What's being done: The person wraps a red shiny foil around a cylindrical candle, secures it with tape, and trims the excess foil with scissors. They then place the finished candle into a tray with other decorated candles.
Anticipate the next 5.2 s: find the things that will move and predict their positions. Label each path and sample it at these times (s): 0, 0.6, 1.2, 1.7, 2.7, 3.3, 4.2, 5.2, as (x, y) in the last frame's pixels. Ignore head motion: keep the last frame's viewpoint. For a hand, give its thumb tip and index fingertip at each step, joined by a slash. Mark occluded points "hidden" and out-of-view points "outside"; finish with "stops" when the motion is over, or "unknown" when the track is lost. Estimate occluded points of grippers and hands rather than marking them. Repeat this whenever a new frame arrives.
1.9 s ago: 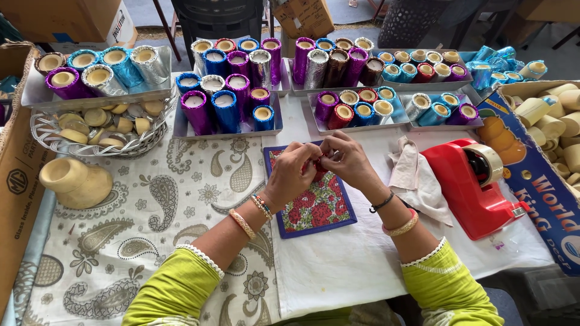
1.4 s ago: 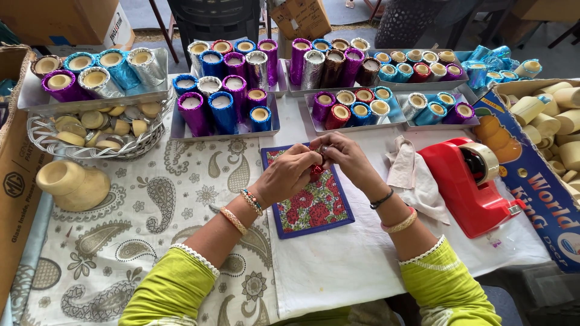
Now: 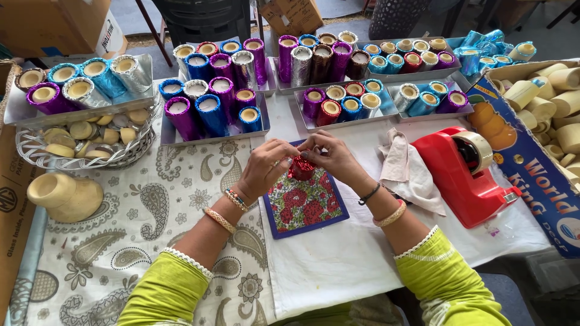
piece of clear tape: hidden hidden hidden hidden hidden (500, 182) (510, 189) (520, 210)
left hand: (287, 161)/(295, 153) (302, 174)/(304, 159) (305, 169)/(300, 165) (304, 169)/(302, 163) (302, 171)/(301, 167) stops
right hand: (304, 155)/(301, 150) (305, 151)/(303, 149) (306, 157)/(305, 152) (307, 156)/(305, 152) (506, 189)/(511, 188) (513, 187)/(508, 189) (523, 197)/(541, 187) (509, 209)/(522, 204)

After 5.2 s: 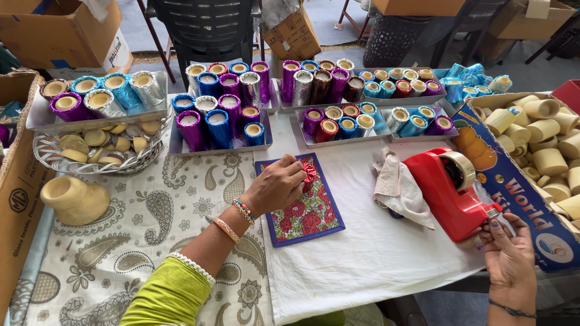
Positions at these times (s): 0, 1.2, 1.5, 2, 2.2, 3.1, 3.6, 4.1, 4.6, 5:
red foil-wrapped candle: (306, 175) (305, 175) (303, 176) (305, 178) (303, 176) (300, 177) (301, 177) (300, 168) (285, 164) (291, 161)
left hand: (300, 184)/(301, 179) (300, 193)/(301, 179) (299, 195)/(300, 179) (298, 193)/(301, 181) (298, 195)/(302, 182) (300, 177)/(294, 170) (295, 173)/(296, 160) (292, 159)/(291, 153) (271, 150)/(281, 148) (276, 158)/(287, 165)
right hand: (494, 224)/(505, 219) (323, 162)/(330, 150) (304, 165)/(312, 154) (307, 169)/(308, 157) (305, 169)/(307, 156) (305, 168)/(305, 159) (317, 148)/(310, 155) (324, 138)/(313, 146) (293, 175)/(293, 136) (302, 167)/(296, 144)

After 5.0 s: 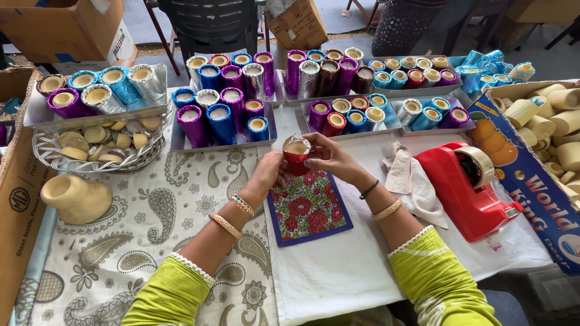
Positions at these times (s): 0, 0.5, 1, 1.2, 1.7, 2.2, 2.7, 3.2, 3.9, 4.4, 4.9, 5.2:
red foil-wrapped candle: (296, 156) (306, 163) (303, 165) stops
left hand: (281, 153)/(292, 160) (296, 174)/(298, 132) (308, 187)/(305, 134) (299, 177)/(308, 147) (302, 163)/(299, 158) (303, 166)/(299, 159) (305, 177)/(301, 170) (305, 179)/(300, 171) (307, 178)/(301, 172) (307, 179)/(304, 171) stops
right hand: (307, 162)/(301, 138) (319, 166)/(309, 138) (324, 164)/(315, 148) (317, 180)/(308, 162) (307, 169)/(313, 158) (304, 167)/(314, 160) (306, 156)/(315, 155) (311, 161)/(312, 159) (306, 165)/(312, 161) (327, 133)/(322, 140) (313, 153)/(312, 152) (319, 143)/(315, 150)

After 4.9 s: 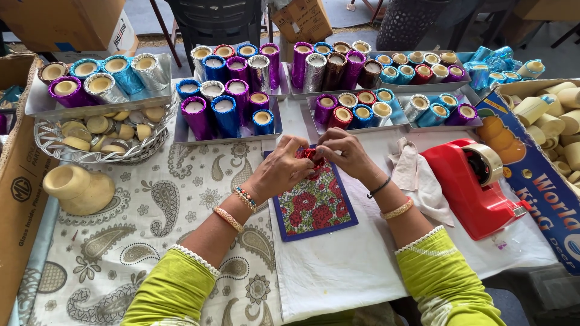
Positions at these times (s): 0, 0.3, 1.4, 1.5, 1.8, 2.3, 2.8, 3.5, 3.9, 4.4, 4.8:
left hand: (313, 173)/(310, 166) (312, 172)/(311, 166) (313, 173)/(311, 166) (312, 173)/(310, 167) (312, 173)/(309, 167) (312, 173)/(309, 168) (312, 172)/(309, 152) (309, 172)/(305, 161) stops
right hand: (318, 149)/(317, 148) (325, 138)/(320, 146) (313, 155)/(310, 150) (312, 154)/(312, 149) (320, 142)/(316, 141) (312, 151)/(318, 148) (313, 175)/(315, 163) (315, 172)/(315, 160) (317, 169)/(312, 162) stops

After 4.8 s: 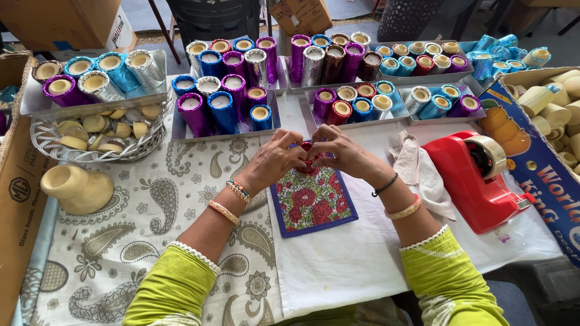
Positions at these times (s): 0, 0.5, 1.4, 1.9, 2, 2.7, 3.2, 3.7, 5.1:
left hand: (304, 166)/(304, 156) (298, 165)/(302, 155) (287, 156)/(301, 154) (295, 156)/(298, 148) (302, 166)/(301, 153) (306, 171)/(304, 151) (304, 172)/(307, 149) (303, 172)/(305, 149) (297, 150)/(290, 151)
right hand: (313, 168)/(309, 158) (317, 169)/(312, 160) (318, 169)/(314, 162) (314, 168)/(310, 159) (314, 172)/(308, 156) (316, 163)/(313, 155) (316, 163)/(313, 155) (320, 150)/(318, 136) (301, 153)/(303, 144)

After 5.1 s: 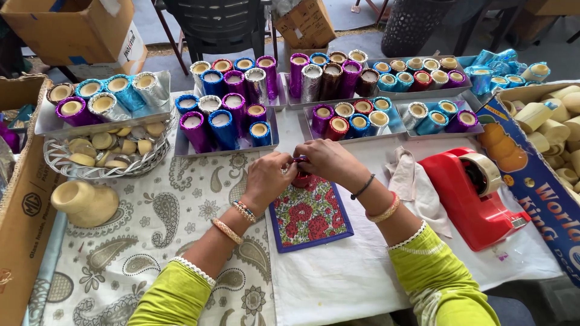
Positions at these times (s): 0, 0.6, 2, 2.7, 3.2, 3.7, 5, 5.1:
left hand: (296, 164)/(288, 165) (297, 177)/(296, 169) (299, 183)/(297, 172) (308, 182)/(298, 177) (302, 182)/(300, 174) (304, 180)/(297, 174) (304, 184)/(302, 167) (305, 184)/(304, 170)
right hand: (300, 167)/(301, 158) (300, 164)/(304, 161) (316, 178)/(308, 174) (318, 176)/(307, 169) (318, 169)/(306, 170) (308, 172)/(303, 166) (316, 177)/(310, 172) (316, 177)/(309, 172)

